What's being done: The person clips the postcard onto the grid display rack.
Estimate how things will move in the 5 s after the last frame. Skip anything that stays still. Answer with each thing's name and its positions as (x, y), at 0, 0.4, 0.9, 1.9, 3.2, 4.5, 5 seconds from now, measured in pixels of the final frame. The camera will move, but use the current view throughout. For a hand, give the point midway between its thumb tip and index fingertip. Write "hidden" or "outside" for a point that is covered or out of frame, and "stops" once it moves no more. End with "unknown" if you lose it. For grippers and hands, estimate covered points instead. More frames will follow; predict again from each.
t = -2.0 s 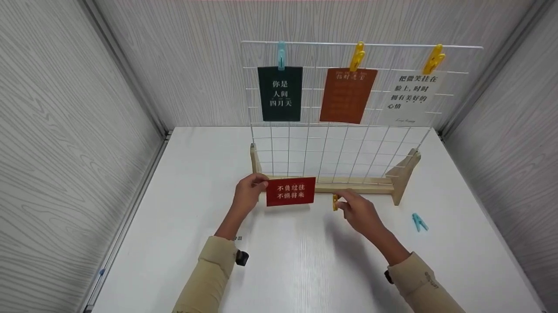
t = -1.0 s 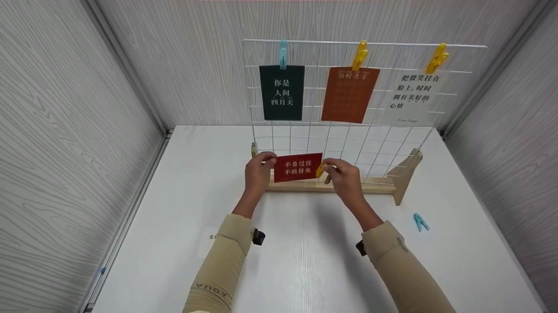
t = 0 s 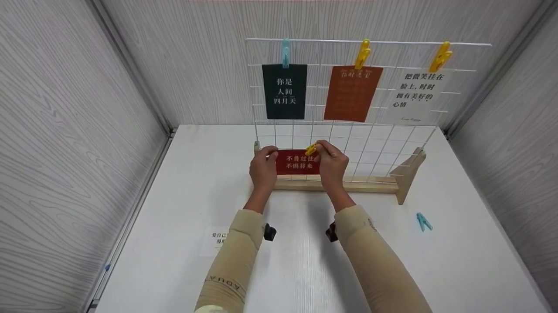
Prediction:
left hand: (273, 146) (273, 145) (273, 146) (273, 146) (272, 145) (283, 165) (269, 182)
right hand: (312, 139) (308, 138) (304, 140) (305, 139) (309, 140) (326, 162) (350, 177)

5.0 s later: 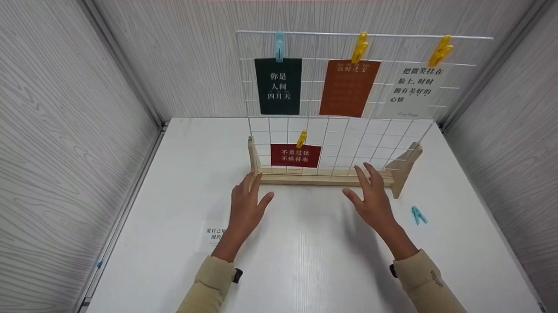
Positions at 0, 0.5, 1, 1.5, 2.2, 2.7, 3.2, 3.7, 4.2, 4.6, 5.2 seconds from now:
white postcard with black text: (214, 236) (214, 236) (214, 236) (214, 236) (214, 236) (227, 236) (230, 234) (230, 232) (228, 231) (227, 230) (231, 226)
left hand: (264, 178) (237, 195) (219, 208) (209, 218) (205, 224) (205, 225) (204, 228) (204, 228) (204, 230) (202, 225) (201, 217)
right hand: (346, 173) (377, 184) (405, 195) (413, 206) (411, 212) (410, 210) (407, 207) (406, 211) (409, 212) (413, 212) (414, 202)

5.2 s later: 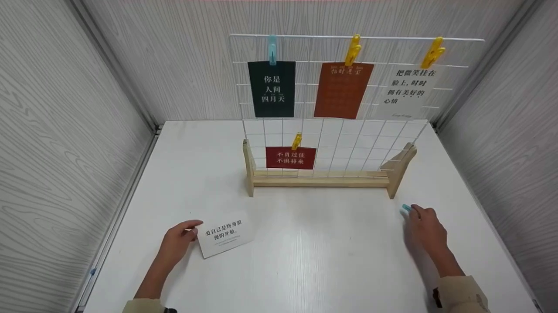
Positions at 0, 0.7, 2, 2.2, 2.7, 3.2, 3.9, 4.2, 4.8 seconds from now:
white postcard with black text: (224, 235) (242, 231) (288, 214) (296, 211) (318, 202) (332, 192) (345, 177) (348, 172) (352, 163)
light blue clothespin: (406, 209) (395, 209) (390, 204) (385, 203) (378, 192) (375, 182) (372, 169) (370, 161) (368, 148)
left hand: (196, 221) (213, 216) (266, 196) (271, 195) (293, 186) (307, 175) (320, 163) (323, 157) (329, 147)
right hand: (409, 203) (397, 199) (387, 192) (384, 192) (376, 183) (372, 173) (375, 160) (373, 151) (369, 140)

